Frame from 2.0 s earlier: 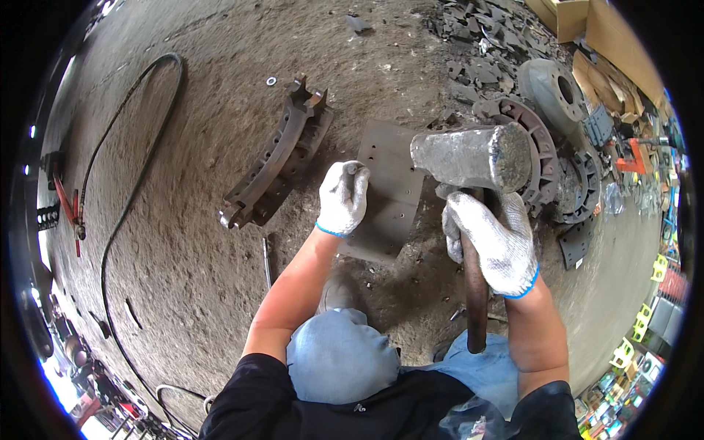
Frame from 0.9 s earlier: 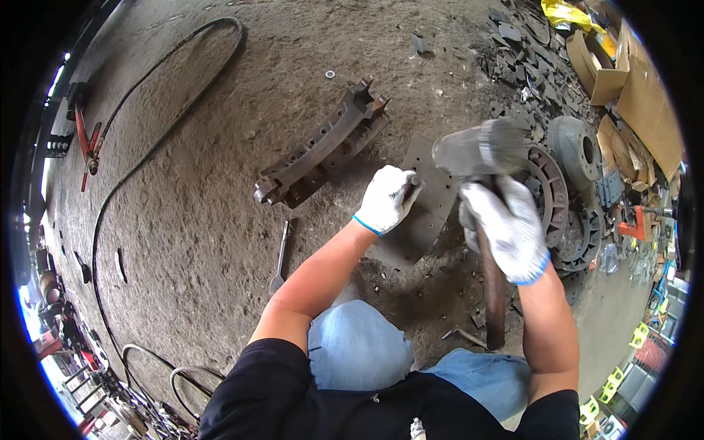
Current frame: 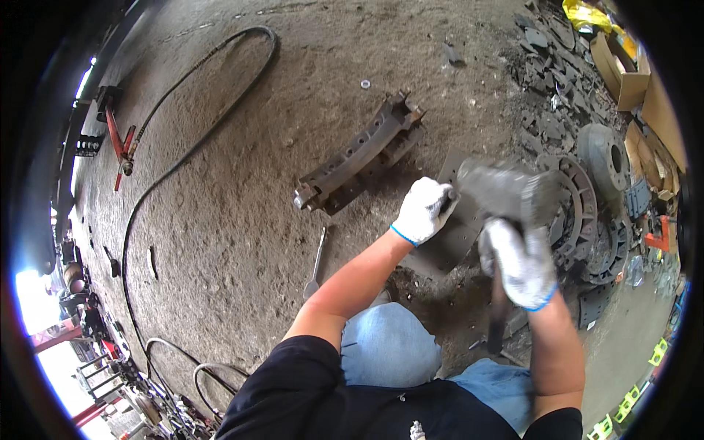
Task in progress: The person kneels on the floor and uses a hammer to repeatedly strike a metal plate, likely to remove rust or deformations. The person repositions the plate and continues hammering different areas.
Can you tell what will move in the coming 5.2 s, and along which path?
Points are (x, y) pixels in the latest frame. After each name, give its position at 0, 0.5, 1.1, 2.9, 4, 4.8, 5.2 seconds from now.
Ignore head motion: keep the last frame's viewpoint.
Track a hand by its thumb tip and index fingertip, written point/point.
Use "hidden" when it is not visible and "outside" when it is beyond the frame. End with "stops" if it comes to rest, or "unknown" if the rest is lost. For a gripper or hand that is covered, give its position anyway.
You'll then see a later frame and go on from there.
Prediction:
sledge hammer with wooden handle: (506, 214) (496, 206) (524, 227) (559, 249) (540, 268) (572, 175) (547, 159)
small dark metal punch: (449, 197) (455, 200) (436, 192) (472, 217) (483, 132) (483, 151) (482, 154)
left hand: (452, 201)/(448, 198) (459, 201)/(456, 197) (451, 191)/(451, 186) (477, 223)/(477, 215) (494, 139)/(485, 136) (494, 159)/(485, 154) (491, 162)/(483, 158)
right hand: (482, 225)/(478, 224) (481, 218)/(479, 219) (507, 236)/(503, 236) (546, 254)/(537, 238) (534, 270)/(524, 273) (573, 163)/(558, 169) (542, 125)/(531, 142)

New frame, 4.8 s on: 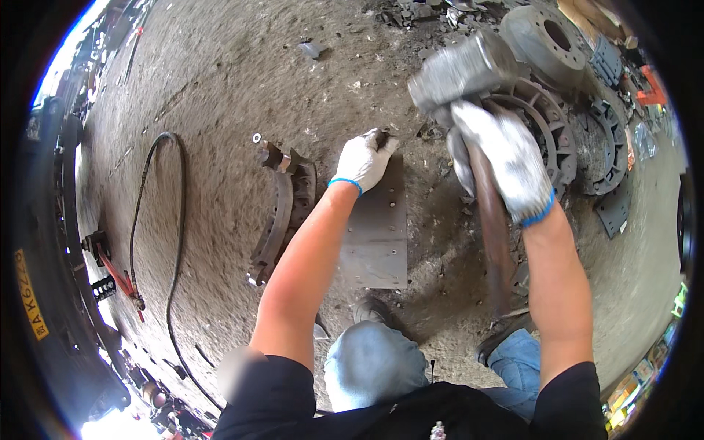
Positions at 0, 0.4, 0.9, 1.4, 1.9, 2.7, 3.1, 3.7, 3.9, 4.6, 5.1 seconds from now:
sledge hammer with wooden handle: (468, 126) (432, 120) (434, 119) (426, 125) (427, 121) (428, 114) (430, 116) (483, 227) (488, 266) (510, 277) (508, 275)
curved brake shoe with perforated plate: (374, 220) (374, 220) (374, 220) (374, 220) (374, 220) (374, 220) (374, 220) (359, 236) (333, 232) (326, 243) (301, 230)
small dark metal punch: (381, 139) (383, 141) (383, 143) (384, 146) (384, 148) (379, 153) (384, 157) (358, 154) (340, 151) (338, 154) (268, 206)
left hand: (396, 140)/(387, 138) (395, 145)/(388, 142) (396, 146)/(388, 145) (397, 148)/(388, 147) (398, 150)/(389, 147) (392, 156)/(384, 155) (396, 162)/(386, 160) (371, 157)/(369, 155) (347, 153)/(348, 153) (350, 156)/(349, 154) (279, 197)/(279, 195)
right hand: (457, 112)/(445, 129) (397, 85)/(404, 110) (399, 82)/(403, 103) (382, 95)/(392, 114) (393, 88)/(393, 107) (392, 60)/(387, 82) (396, 68)/(386, 80) (471, 198)/(473, 212) (485, 243)/(481, 250) (502, 262)/(504, 268) (498, 278)/(501, 275)

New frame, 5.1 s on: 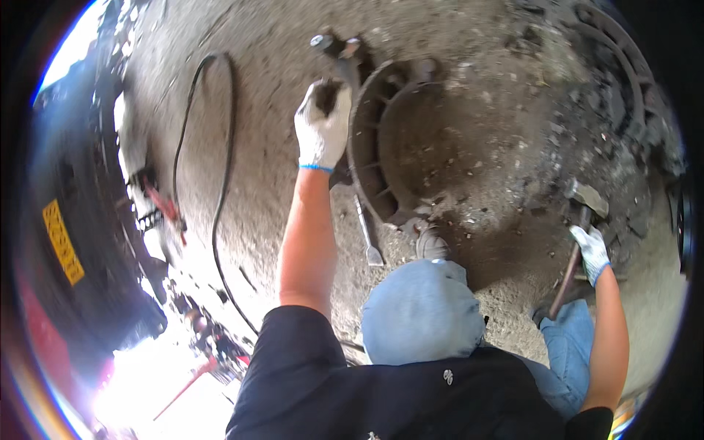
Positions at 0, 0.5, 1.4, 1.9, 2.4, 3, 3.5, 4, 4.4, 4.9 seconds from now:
sledge hammer with wooden handle: (582, 229) (580, 231) (581, 240) (579, 243) hidden hidden hidden hidden hidden hidden
small dark metal punch: (326, 97) (322, 227) (339, 231) stops
long steel chisel: (366, 229) (366, 229) (494, 81) (428, 44) (442, 43) (431, 43) (405, 51) (406, 49) (386, 51) (389, 49)
left hand: (340, 90)/(339, 89) (331, 219)/(327, 226) (512, 94)/(509, 71) (459, 36)/(450, 25) (462, 41)/(454, 27) (464, 36)/(445, 10) (436, 40)/(419, 23) (429, 22)/(419, 7) (406, 21)/(394, 11) (411, 22)/(399, 12)
right hand: (573, 230)/(574, 227) (575, 227)/(578, 230) (587, 209)/(581, 219) (586, 214)/(582, 227) unknown

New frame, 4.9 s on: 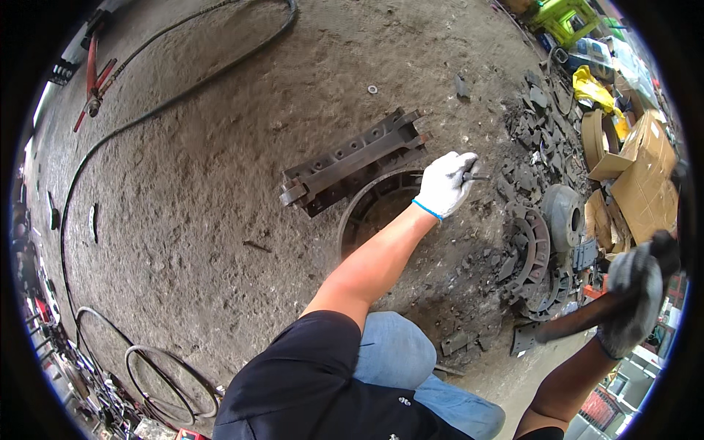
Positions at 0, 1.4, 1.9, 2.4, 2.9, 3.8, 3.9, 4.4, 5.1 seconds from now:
sledge hammer with wooden handle: (632, 295) (446, 330) (455, 333) (500, 337) (500, 337) (500, 337) (495, 332) (516, 335) (533, 257)
curved brake shoe with perforated plate: (365, 198) (368, 200) (420, 230) (440, 256) (424, 245) (433, 257) stops
small dark metal punch: (256, 245) (256, 245) (256, 245) (256, 245) (252, 244) (245, 243) (244, 242) (430, 172) (429, 183)
long steel chisel: (456, 176) (464, 249) stops
left hand: (471, 171)/(474, 163) (350, 197)/(344, 177) (434, 276)/(443, 248) (428, 261)/(422, 250) (414, 221)/(394, 202) (216, 238)/(215, 243) (247, 240)/(248, 246) (435, 182)/(430, 176) (433, 192)/(430, 183)
right hand: (650, 257)/(644, 237) (429, 341)/(437, 336) (444, 325)/(456, 314) (443, 270)/(434, 265) (433, 243)/(422, 242) (432, 333)/(442, 327) (431, 340)/(442, 331) (426, 326)/(421, 326) (512, 258)/(502, 250)

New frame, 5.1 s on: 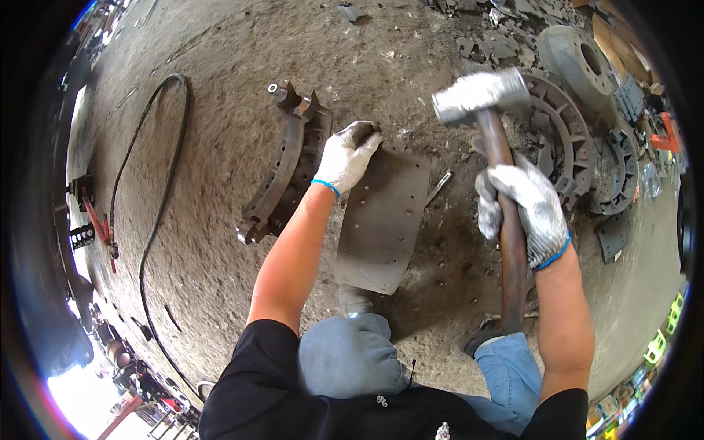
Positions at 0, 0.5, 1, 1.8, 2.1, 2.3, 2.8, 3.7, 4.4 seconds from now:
sledge hammer with wooden handle: (499, 159) (437, 123) (433, 94) (438, 80) (445, 96) (474, 38) (450, 97) (450, 126) (478, 153)
small dark metal punch: (364, 133) (374, 136) (378, 136) (393, 140) (393, 140) (393, 142) (397, 144) (392, 145) (364, 161)
left hand: (377, 138)/(372, 130) (389, 139)/(385, 129) (391, 139)/(386, 130) (402, 143)/(398, 133) (404, 142)/(400, 135) (405, 146)/(401, 137) (407, 148)/(402, 140) (407, 150)/(399, 144) (383, 165)/(388, 159)
right hand: (494, 170)/(484, 162) (431, 130)/(436, 131) (432, 96)/(444, 100) (451, 111)/(460, 113) (444, 137)/(455, 140) (464, 60)/(467, 65) (449, 141)/(459, 150) (445, 155)/(449, 159) (480, 181)/(478, 178)

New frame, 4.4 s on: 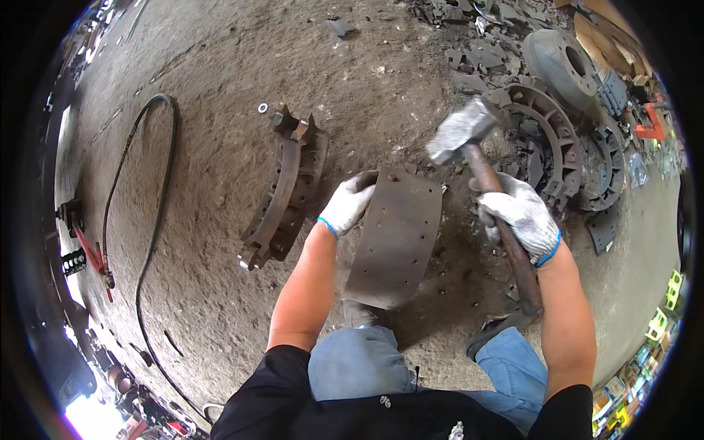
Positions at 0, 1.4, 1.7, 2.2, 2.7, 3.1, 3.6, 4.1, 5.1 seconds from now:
sledge hammer with wooden handle: (489, 185) hidden (510, 264) stops
curved brake shoe with perforated plate: (396, 236) (395, 240) (398, 241) (392, 226) (419, 206) (424, 198) (406, 232) (390, 228) (407, 234)
small dark metal punch: (363, 180) hidden (429, 245) (438, 227) (448, 207) (457, 189) (439, 253) (497, 216) hidden
left hand: (381, 183)/(385, 176) (376, 218)/(382, 210) (381, 218)/(385, 210) (421, 281)/(422, 261) (367, 202)/(359, 184) (387, 200)/(381, 198) (374, 257)/(364, 250) (363, 237)/(353, 237) (431, 240)/(408, 245)
right hand: (482, 199)/(478, 194) (459, 164)/(451, 167) (434, 255)/(432, 255) (433, 164)/(428, 155) (442, 125)/(436, 121) (473, 199)/(467, 192) (456, 245)/(446, 244) (507, 201)/(497, 204) (529, 255)/(531, 241)

